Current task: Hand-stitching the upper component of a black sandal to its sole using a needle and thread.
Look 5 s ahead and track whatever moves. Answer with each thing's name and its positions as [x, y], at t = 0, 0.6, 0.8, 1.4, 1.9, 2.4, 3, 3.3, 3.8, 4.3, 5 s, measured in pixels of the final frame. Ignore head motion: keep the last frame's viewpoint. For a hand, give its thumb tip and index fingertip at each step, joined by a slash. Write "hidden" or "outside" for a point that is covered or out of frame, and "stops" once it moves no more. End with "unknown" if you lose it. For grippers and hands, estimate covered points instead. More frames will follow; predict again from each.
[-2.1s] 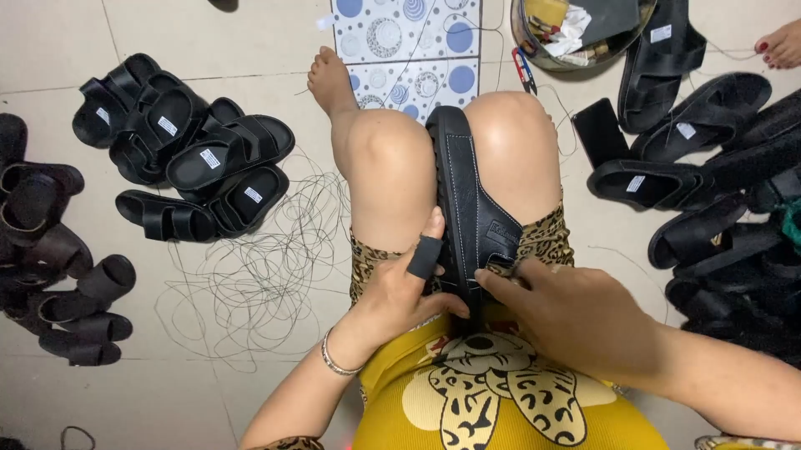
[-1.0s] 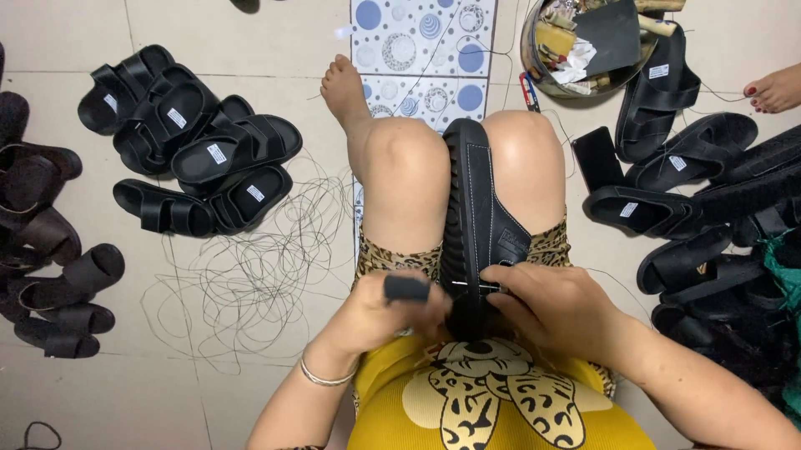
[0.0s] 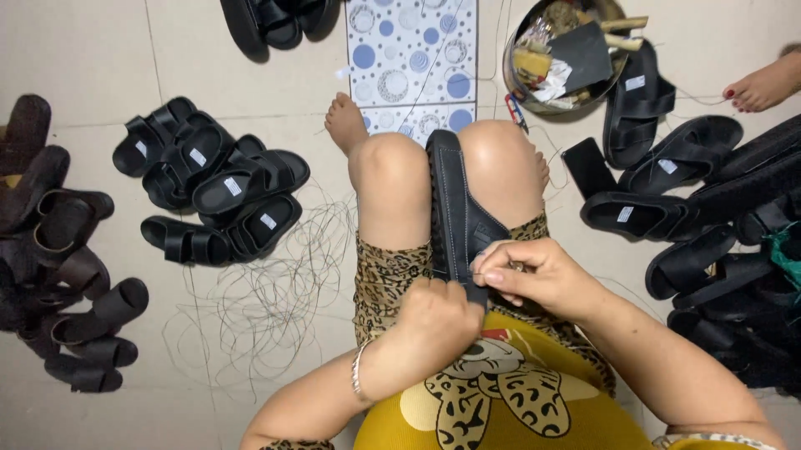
black sandal with white stitching: [459, 222] [477, 251] [477, 251] [477, 251] [477, 251] [477, 251] [491, 259] [498, 259] [495, 252] [500, 252] [506, 244]
stitching awl with wooden handle: [516, 266] [557, 249] [678, 240] [604, 291] [549, 328] [545, 316] [540, 301] [535, 301] [507, 291] [558, 307] [550, 292]
length of stitching thread: [478, 270] [496, 264] [492, 274] [477, 306] [497, 281] [478, 258] [490, 278] [494, 282] [500, 288] [506, 293] [517, 270]
left hand: [462, 303]/[453, 314] [401, 276]/[411, 264] [404, 267]/[411, 248] [424, 303]/[403, 321] [397, 219]/[428, 213] [360, 115]/[380, 127] [484, 304]/[488, 241] [486, 323]/[498, 240] [482, 311]/[473, 259] [459, 284]/[469, 263] [499, 318]/[490, 316]
right hand: [491, 278]/[485, 284] [539, 235]/[536, 227] [691, 216]/[689, 214] [778, 310]/[775, 312] [529, 326]/[537, 270] [543, 303]/[545, 323] [535, 324]/[512, 288] [545, 334]/[508, 293] [502, 292]/[494, 280] [597, 333]/[563, 293] [526, 285]/[522, 293]

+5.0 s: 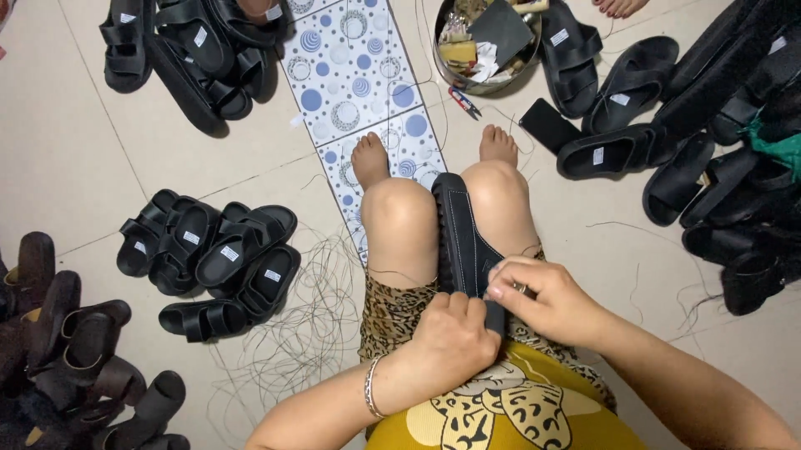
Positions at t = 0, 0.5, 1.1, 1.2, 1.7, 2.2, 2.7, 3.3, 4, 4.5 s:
stitching awl with wooden handle: [523, 289] [493, 312] [578, 274] [547, 302] [541, 280] [515, 295] [513, 297] [511, 299] [520, 262] hidden
length of stitching thread: [486, 275] [435, 289] [478, 298] [465, 282] [483, 290] [447, 289] [459, 294] [471, 298] [494, 268] [435, 269]
left hand: [481, 329]/[472, 330] [398, 351]/[395, 358] [415, 301]/[438, 305] [413, 237]/[418, 285] [308, 192]/[324, 202] [459, 321]/[443, 245] [466, 327]/[441, 239] [450, 305]/[453, 270] [484, 313]/[472, 317] [404, 287]/[415, 299]
right hand: [497, 290]/[497, 297] [471, 321]/[450, 310] [544, 272]/[535, 246] [526, 304]/[516, 260] [519, 248]/[536, 279] [519, 322]/[484, 297] [479, 309]/[492, 302] [538, 321]/[506, 292] [509, 267]/[498, 281] [479, 295]/[469, 291]

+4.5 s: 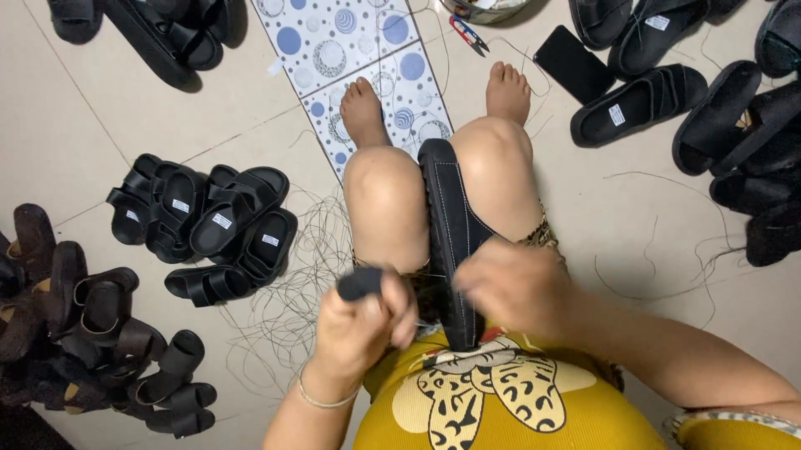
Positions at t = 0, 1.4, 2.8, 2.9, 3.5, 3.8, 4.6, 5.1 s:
stitching awl with wooden handle: hidden hidden [494, 273] [504, 266] [513, 272] [480, 273] [485, 271] [548, 237]
length of stitching thread: [423, 267] [456, 274] [440, 286] [443, 289] hidden hidden [429, 272] [494, 252]
left hand: [382, 302]/[397, 310] [324, 237]/[313, 206] [433, 294]/[435, 272] [388, 287]/[397, 263] [465, 324]/[440, 234] [458, 308]/[430, 255] [415, 334]/[411, 324] [424, 278]/[417, 246]
right hand: [475, 287]/[463, 284] [556, 267]/[529, 234] [508, 284]/[483, 258] [520, 275]/[492, 255] [525, 295]/[482, 273] [475, 282]/[471, 260] [486, 278]/[470, 254] [597, 256]/[567, 237]

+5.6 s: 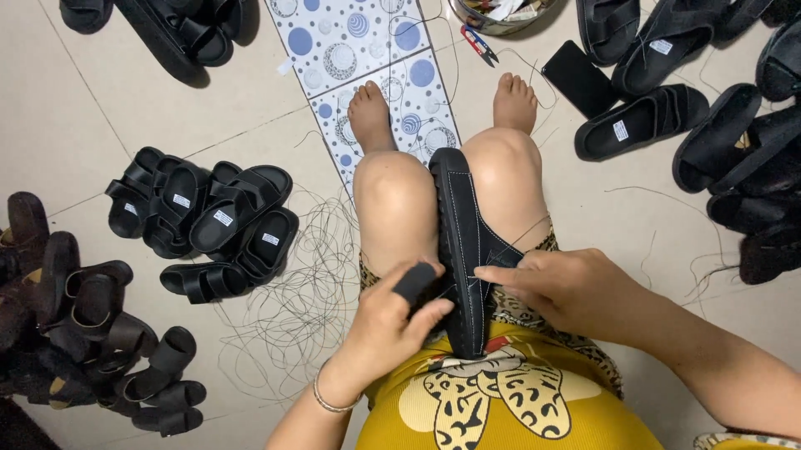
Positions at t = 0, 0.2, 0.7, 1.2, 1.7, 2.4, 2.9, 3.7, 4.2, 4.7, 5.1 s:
stitching awl with wooden handle: [516, 270] [511, 274] [489, 274] [598, 295] [539, 254] [749, 135] hidden hidden [520, 270] [483, 273] [508, 275]
length of stitching thread: [451, 280] [447, 279] [439, 277] [479, 283] [489, 263] [483, 267] [465, 274] [439, 272] [441, 276] [442, 280] [459, 278]
left hand: [447, 305]/[440, 278] [460, 318]/[427, 336] [421, 293]/[422, 301] [383, 274]/[382, 257] [495, 308]/[504, 282] [421, 286]/[430, 263] [367, 234]/[374, 235] [305, 233]/[297, 199] [460, 323]/[446, 232] [443, 286]/[425, 264] [452, 301]/[455, 275]
right hand: [525, 290]/[485, 274] [520, 309]/[488, 269] [487, 280]/[484, 265] [580, 315]/[546, 275] [518, 258]/[505, 267] [726, 116]/[730, 121] [558, 311]/[540, 293] [548, 272]/[529, 260] [528, 294]/[488, 274] [478, 274]/[467, 257] [492, 282]/[479, 255]

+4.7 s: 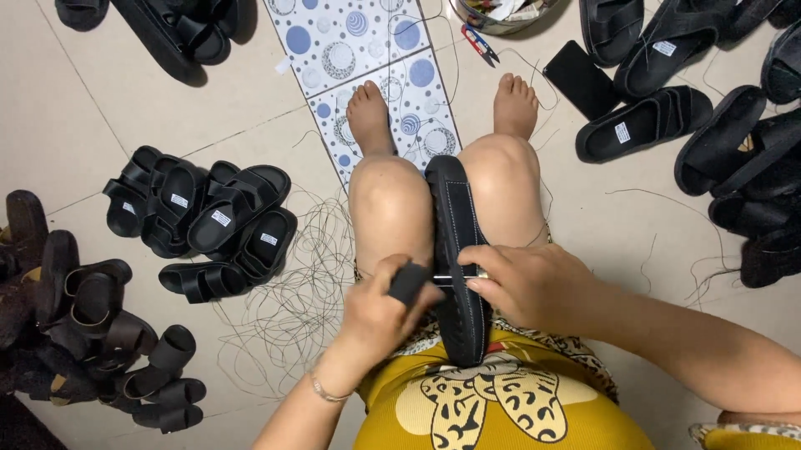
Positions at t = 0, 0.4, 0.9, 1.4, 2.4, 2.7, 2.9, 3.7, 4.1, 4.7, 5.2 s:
black sandal with white stitching: [459, 259] [464, 253] [464, 255] [462, 246] [470, 272] [468, 288] [467, 281] [470, 266] stops
stitching awl with wooden handle: [481, 276] [505, 279] [540, 284] [528, 229] [777, 126] [577, 279] [569, 280] [537, 282] [521, 283] [485, 286] [621, 286]
length of stitching thread: [439, 283] [456, 281] [480, 279] [476, 254] [497, 247] [491, 298] [460, 317] [461, 293] [482, 292] [445, 288] [497, 288]
left hand: [440, 289]/[422, 266] [449, 305]/[452, 279] [403, 271]/[380, 233] [497, 312]/[428, 243] [477, 346]/[437, 274] [429, 320]/[461, 315] [374, 226]/[381, 229] [307, 233]/[297, 207] [462, 327]/[437, 231] [440, 289]/[420, 258] [427, 293]/[426, 266]
right hand: [476, 278]/[464, 260] [490, 286]/[476, 258] [517, 304]/[522, 315] [501, 254]/[499, 242] [772, 114]/[772, 105] [539, 283]/[525, 240] [534, 317]/[527, 289] [564, 274]/[551, 239] [513, 304]/[484, 284] [482, 291]/[466, 265] [615, 292]/[583, 246]

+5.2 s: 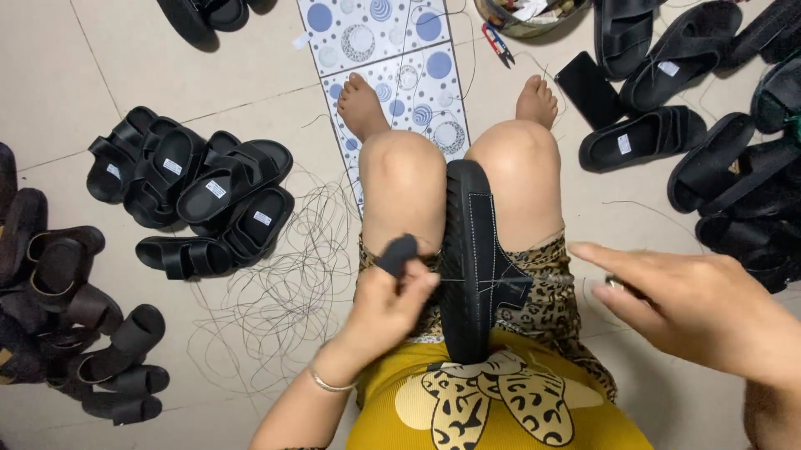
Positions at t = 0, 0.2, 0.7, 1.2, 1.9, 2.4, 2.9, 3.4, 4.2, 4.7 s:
black sandal with white stitching: [473, 260] [473, 260] [468, 247] [477, 262] [477, 262] [477, 262] [472, 256] [463, 249] [493, 255] [479, 252]
stitching awl with wooden handle: [621, 286] [554, 289] [533, 261] [530, 279] [525, 308] [624, 228] [524, 272] [527, 270] [531, 267] [546, 291]
length of stitching thread: [501, 281] [491, 281] [493, 258] [470, 271] [443, 242] [484, 279] [480, 277] [476, 273] [469, 268] [497, 263]
left hand: [432, 280]/[433, 253] [407, 262]/[400, 228] [483, 302]/[470, 311] [412, 282]/[414, 244] [381, 162]/[394, 148] [258, 166]/[260, 156] [462, 307]/[455, 217] [453, 303]/[442, 217] [447, 290]/[449, 263] [335, 245]/[328, 228]
right hand: [614, 292]/[586, 246] [516, 301]/[509, 296] [513, 268]/[493, 273] [579, 187]/[582, 184] [532, 337]/[506, 316] [609, 223]/[609, 182] [520, 292]/[486, 268] [492, 289]/[473, 260] [538, 279]/[508, 250] [537, 309]/[511, 287]

